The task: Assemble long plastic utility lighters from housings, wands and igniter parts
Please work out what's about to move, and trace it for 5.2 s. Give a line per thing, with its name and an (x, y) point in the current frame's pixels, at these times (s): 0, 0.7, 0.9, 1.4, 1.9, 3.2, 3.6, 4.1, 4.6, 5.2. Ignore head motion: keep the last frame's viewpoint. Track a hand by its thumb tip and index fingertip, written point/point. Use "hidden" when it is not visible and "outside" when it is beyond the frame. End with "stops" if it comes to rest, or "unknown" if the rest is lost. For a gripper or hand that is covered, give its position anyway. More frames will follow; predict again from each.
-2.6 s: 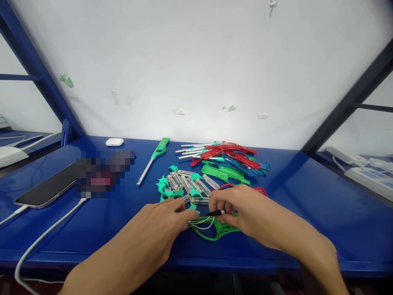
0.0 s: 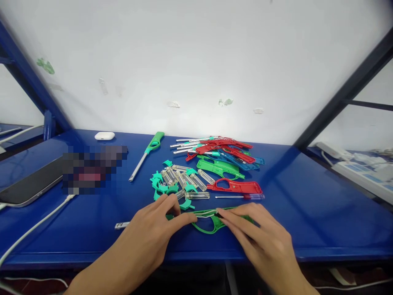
teal plastic trigger: (187, 205) (187, 205) (187, 205) (187, 205) (187, 205) (202, 216) (209, 219) stops
black piezo igniter with white wires: (218, 214) (218, 219) (217, 220) (223, 221) (224, 221) (224, 223) (224, 222) (223, 222) (223, 222) (221, 224)
left hand: (162, 221)/(197, 218) (164, 221)/(199, 214) (165, 220)/(200, 214) (166, 220)/(200, 216) (173, 217)/(195, 217) (193, 215)/(202, 214) (200, 216)/(221, 221) (203, 213)/(213, 218) (198, 212)/(207, 219) (204, 210)/(205, 216)
right hand: (232, 220)/(218, 212) (228, 229)/(215, 221) (229, 232)/(214, 222) (233, 227)/(225, 227) (233, 226)/(225, 228) (226, 223)/(226, 228) (225, 222)/(226, 227) (226, 222)/(226, 226) (227, 222)/(225, 227) (226, 226)/(221, 229)

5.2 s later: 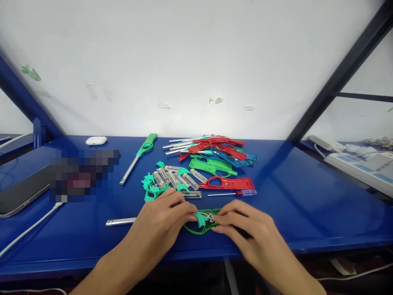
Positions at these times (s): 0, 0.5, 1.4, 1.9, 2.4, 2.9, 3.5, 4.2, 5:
left hand: (194, 209)/(196, 215) (193, 210)/(196, 219) (184, 210)/(201, 215) (175, 207)/(202, 212) (181, 211)/(201, 211) (180, 209)/(201, 210) (182, 209)/(197, 213) (190, 208)/(199, 212) (189, 207)/(192, 213)
right hand: (217, 225)/(212, 227) (218, 225)/(213, 229) (217, 224)/(211, 226) (217, 225)/(211, 226) (217, 224)/(211, 224) (217, 224)/(211, 223) (215, 223)/(211, 222) (208, 223)/(205, 204) (212, 220)/(204, 212)

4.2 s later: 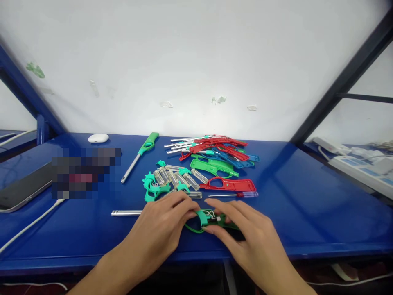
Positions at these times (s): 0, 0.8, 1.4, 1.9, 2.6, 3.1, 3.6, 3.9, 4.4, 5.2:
right hand: (208, 223)/(206, 204) (212, 220)/(205, 212) (213, 221)/(206, 214) (212, 221)/(205, 215) (214, 224)/(206, 217) (214, 224)/(208, 221) (213, 223)/(209, 221) (213, 225)/(209, 221) (214, 224)/(204, 216) (217, 221)/(210, 215)

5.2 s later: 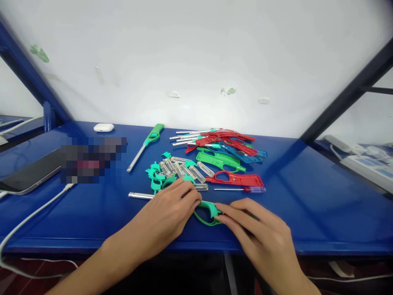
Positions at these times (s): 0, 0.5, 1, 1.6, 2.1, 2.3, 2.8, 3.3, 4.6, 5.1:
left hand: (197, 203)/(200, 207) (202, 207)/(204, 210) (201, 207)/(202, 209) (201, 203)/(205, 206) (199, 206)/(206, 207) (192, 204)/(200, 206) (197, 203)/(197, 208) (197, 202)/(197, 207) (198, 201)/(198, 205) (199, 207)/(212, 203)
right hand: (224, 216)/(216, 209) (228, 214)/(220, 210) (228, 217)/(217, 212) (225, 215)/(218, 209) (215, 220)/(208, 207) (216, 219)/(209, 209) (221, 216)/(215, 206) (219, 217)/(210, 203) (220, 219)/(205, 200) (228, 218)/(206, 202)

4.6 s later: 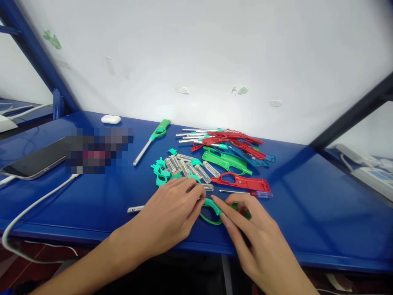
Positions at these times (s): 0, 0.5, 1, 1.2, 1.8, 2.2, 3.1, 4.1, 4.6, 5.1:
green lighter housing half with metal wand: (208, 211) (209, 211) (210, 213) (210, 213) (210, 213) (210, 212) (212, 212) (209, 217) (204, 229) (201, 232)
teal plastic trigger: (214, 206) (217, 209) (218, 212) (217, 213) (218, 211) (217, 211) (219, 210) (212, 216) (207, 231) (206, 235)
black piezo igniter with white wires: hidden hidden (229, 215) (228, 215) (229, 214) (228, 213) (228, 214) (223, 225) (221, 238) (217, 241)
left hand: (203, 199)/(203, 203) (205, 206)/(219, 202) (200, 200)/(214, 207) (198, 200)/(213, 206) (197, 198)/(213, 204) (199, 202)/(214, 207) (195, 202)/(215, 206) (191, 204)/(205, 211) (176, 220)/(199, 224) (179, 224)/(200, 225)
right hand: (225, 220)/(211, 199) (234, 219)/(212, 201) (230, 216)/(218, 208) (228, 217)/(220, 211) (229, 215)/(220, 208) (229, 216)/(221, 211) (235, 214)/(224, 214) (226, 229)/(223, 209) (217, 244)/(216, 228) (227, 231)/(217, 228)

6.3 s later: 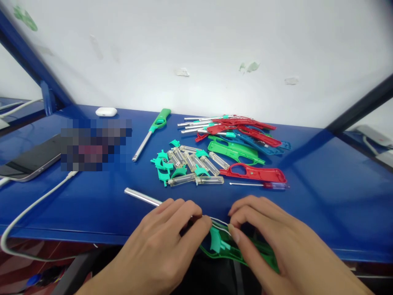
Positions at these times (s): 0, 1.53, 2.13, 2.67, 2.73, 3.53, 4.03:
green lighter housing half with metal wand: (212, 237) (218, 238) (217, 235) (216, 232) (216, 232) (215, 230) (215, 229)
teal plastic trigger: (217, 240) (223, 237) (219, 233) (218, 228) stops
black piezo igniter with white wires: hidden (236, 249) (232, 246) (229, 240) stops
left hand: (196, 226)/(213, 226) (213, 240)/(218, 233) (211, 236)/(217, 231) (212, 231)/(216, 230) (213, 232)/(216, 230) (211, 230)/(215, 231) (207, 230)/(214, 227)
right hand: (236, 225)/(236, 236) (251, 248)/(249, 256) (252, 246)/(245, 256) (249, 247)/(238, 248) (250, 245)/(238, 249) (257, 247)/(232, 245) (242, 248)/(229, 238)

